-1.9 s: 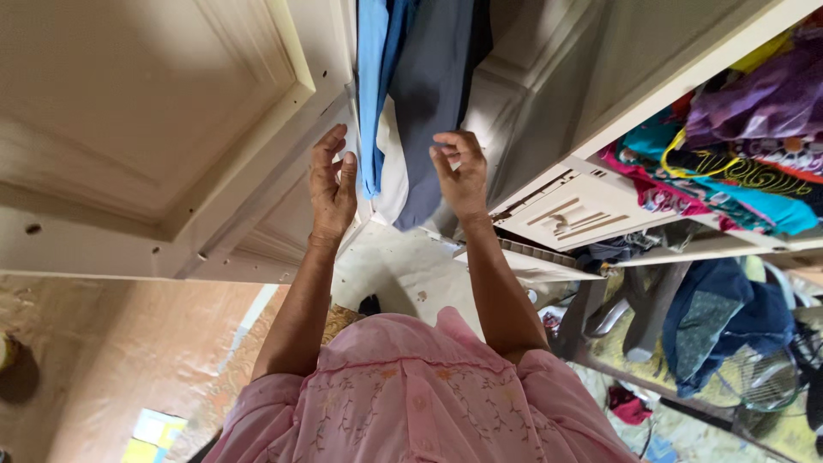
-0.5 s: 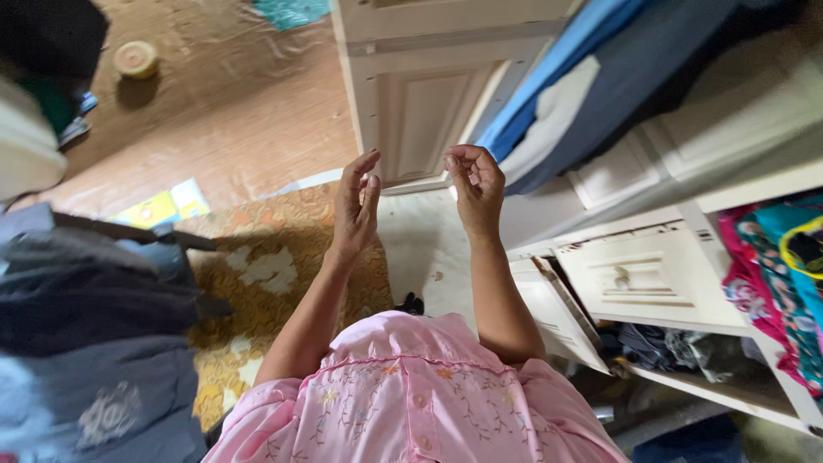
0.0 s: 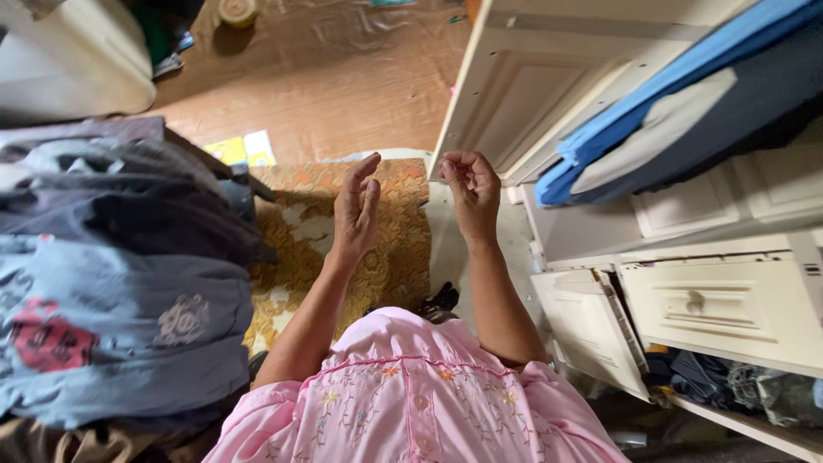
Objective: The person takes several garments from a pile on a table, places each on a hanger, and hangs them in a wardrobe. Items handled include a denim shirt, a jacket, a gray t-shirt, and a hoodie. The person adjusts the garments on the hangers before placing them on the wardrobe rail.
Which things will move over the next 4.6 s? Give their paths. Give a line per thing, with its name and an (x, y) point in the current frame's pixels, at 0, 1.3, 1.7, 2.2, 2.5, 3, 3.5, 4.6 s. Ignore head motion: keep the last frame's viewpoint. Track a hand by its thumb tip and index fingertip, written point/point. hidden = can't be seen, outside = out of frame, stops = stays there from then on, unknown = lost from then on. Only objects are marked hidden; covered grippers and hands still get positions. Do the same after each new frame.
blue-gray Skaters hoodie on a black hanger: (90, 332) (90, 332) (90, 332) (90, 332) (90, 332) (90, 332) (90, 332) (106, 327)
left hand: (375, 182)/(375, 158) (238, 248)/(227, 231) (220, 283)/(207, 267) (92, 331)/(78, 318) (13, 392)/outside outside outside outside
right hand: (446, 163)/(445, 158) (276, 172)/(272, 168) (246, 202)/(241, 196) (125, 240)/(119, 235) (47, 298)/(40, 294) outside outside outside

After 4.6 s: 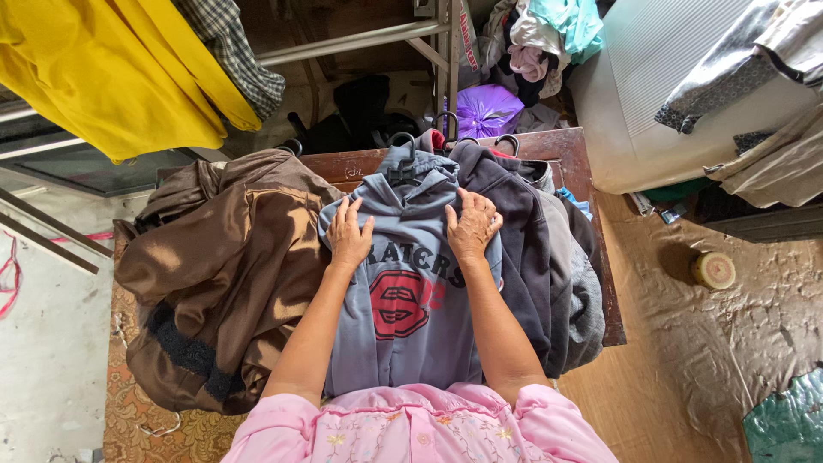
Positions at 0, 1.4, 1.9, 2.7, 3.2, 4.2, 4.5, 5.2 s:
blue-gray Skaters hoodie on a black hanger: (401, 289) (383, 355) (379, 379) (378, 402) (388, 429) outside outside outside
left hand: (372, 218)/(357, 198) (340, 333)/(324, 302) (336, 362)/(331, 346) (324, 393)/(317, 377) (341, 455)/(323, 434) outside outside outside
right hand: (445, 208)/(460, 189) (419, 331)/(443, 313) (401, 382)/(418, 371) (406, 408)/(413, 395) (427, 441)/(435, 426) outside outside outside

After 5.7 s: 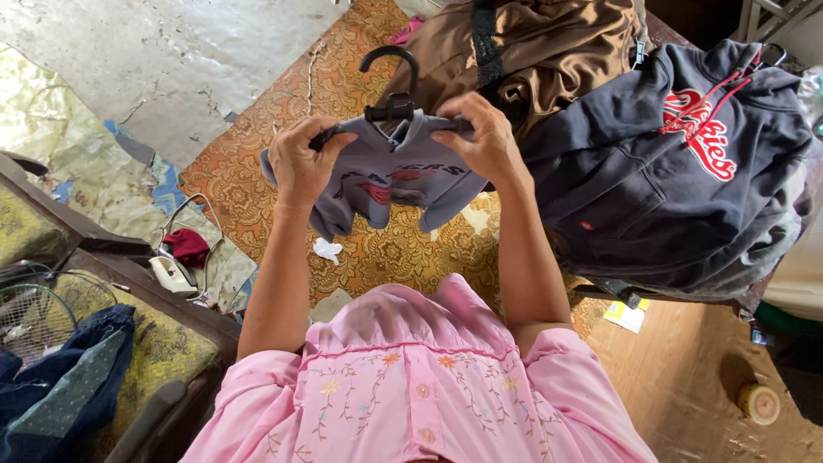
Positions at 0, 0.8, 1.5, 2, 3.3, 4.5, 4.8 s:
blue-gray Skaters hoodie on a black hanger: (388, 177) (394, 184) (379, 125) (389, 160) (351, 314) (365, 334) (390, 331)
left hand: (356, 135)/(339, 127) (328, 128)/(317, 121) (288, 168)/(265, 159) (304, 180)/(271, 169) (237, 395)/(230, 391) (293, 440)/(263, 462) (332, 421)/(318, 428)
right hand: (434, 136)/(441, 115) (434, 121)/(434, 105) (421, 56)/(424, 41) (396, 112)/(392, 98) (342, 247)/(338, 238) (341, 264)/(332, 253) (346, 272)/(337, 261)

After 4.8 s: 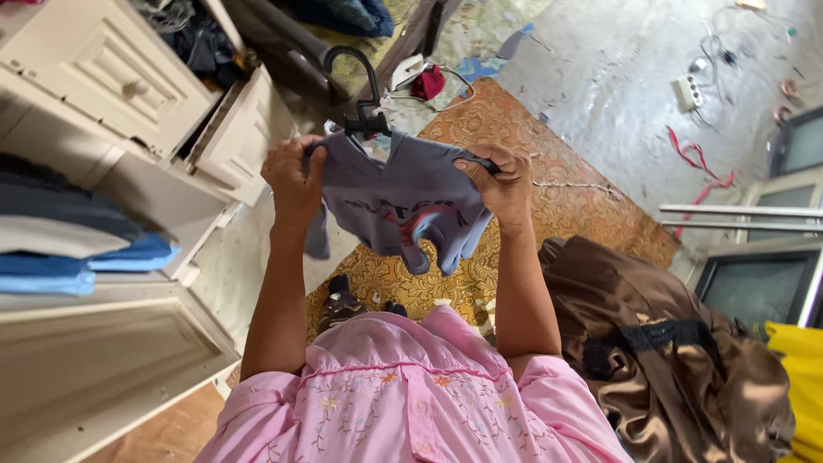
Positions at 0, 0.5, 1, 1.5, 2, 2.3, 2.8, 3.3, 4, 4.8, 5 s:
blue-gray Skaters hoodie on a black hanger: (399, 206) (360, 218) (287, 220) (211, 247) (155, 220) (127, 190) (81, 150) (28, 134) outside outside outside
left hand: (325, 150)/(318, 141) (265, 181)/(252, 181) (131, 209)/(125, 214) outside outside outside outside outside outside outside outside
right hand: (457, 164)/(467, 156) (423, 181)/(425, 169) (317, 189)/(332, 182) (187, 192)/(194, 181) (98, 165)/(117, 163) (38, 129)/(59, 128) outside/(12, 85) outside outside outside outside

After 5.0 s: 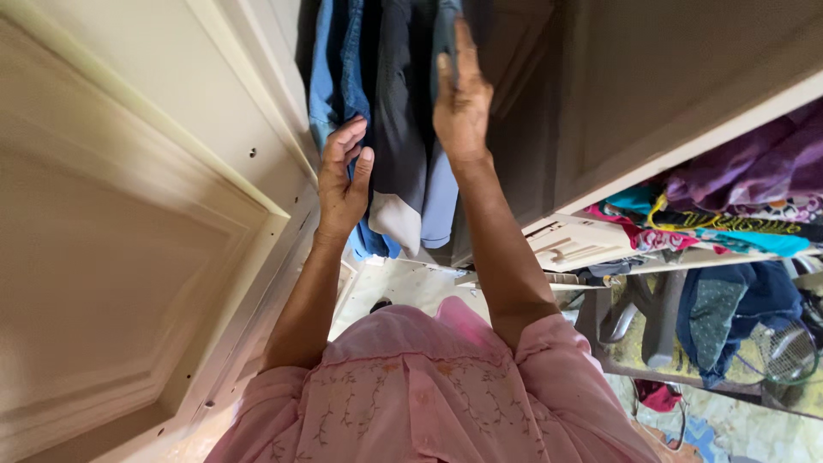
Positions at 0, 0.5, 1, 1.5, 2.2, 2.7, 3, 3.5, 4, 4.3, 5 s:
blue-gray Skaters hoodie on a black hanger: (441, 148) (408, 85) (420, 123) (405, 134) (405, 134) (405, 134) (405, 134) (405, 134) (405, 134) (405, 134) hidden
left hand: (371, 150)/(361, 124) (361, 151)/(352, 125) (373, 174)/(361, 148) (404, 228)/(393, 204) (481, 290)/(483, 264) (488, 351)/(501, 330) (511, 403)/(527, 383) outside outside outside outside
right hand: (440, 53)/(462, 13) (401, 113)/(415, 57) (405, 179)/(416, 151) (444, 237)/(440, 226) (533, 316)/(531, 303) (536, 405)/(539, 393) outside/(557, 453) outside outside outside outside

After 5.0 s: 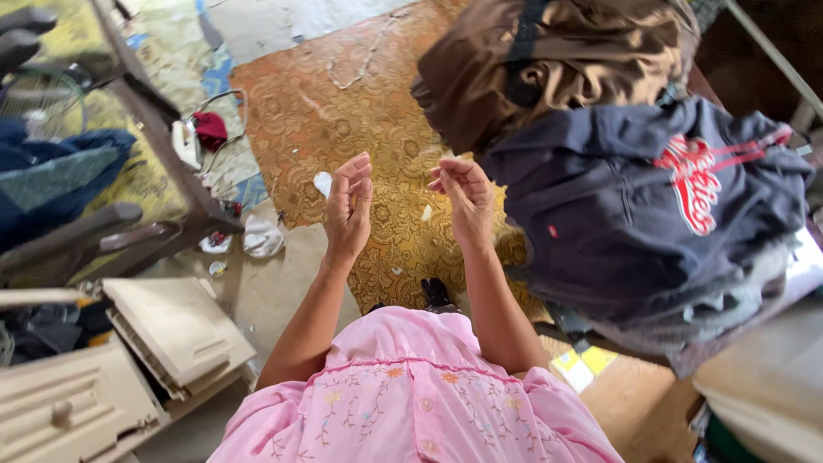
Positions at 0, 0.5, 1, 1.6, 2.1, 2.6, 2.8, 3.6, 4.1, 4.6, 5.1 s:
left hand: (367, 179)/(367, 160) (422, 173)/(424, 154) (514, 147)/(516, 130) (599, 139)/(599, 126) (634, 121)/(636, 114) (636, 154)/(645, 134) (629, 181)/(643, 149) (619, 167)/(643, 153) (621, 152)/(632, 145) (634, 140)/(635, 133) (649, 166)/(650, 160)
right hand: (445, 173)/(443, 164) (498, 182)/(497, 175) (586, 163)/(586, 156) (672, 158)/(671, 151) (695, 163)/(697, 158) (663, 190)/(698, 205) (660, 194)/(698, 210) (660, 193)/(697, 209) (661, 200)/(689, 212) (680, 253)/(700, 268) (741, 271)/(747, 270)

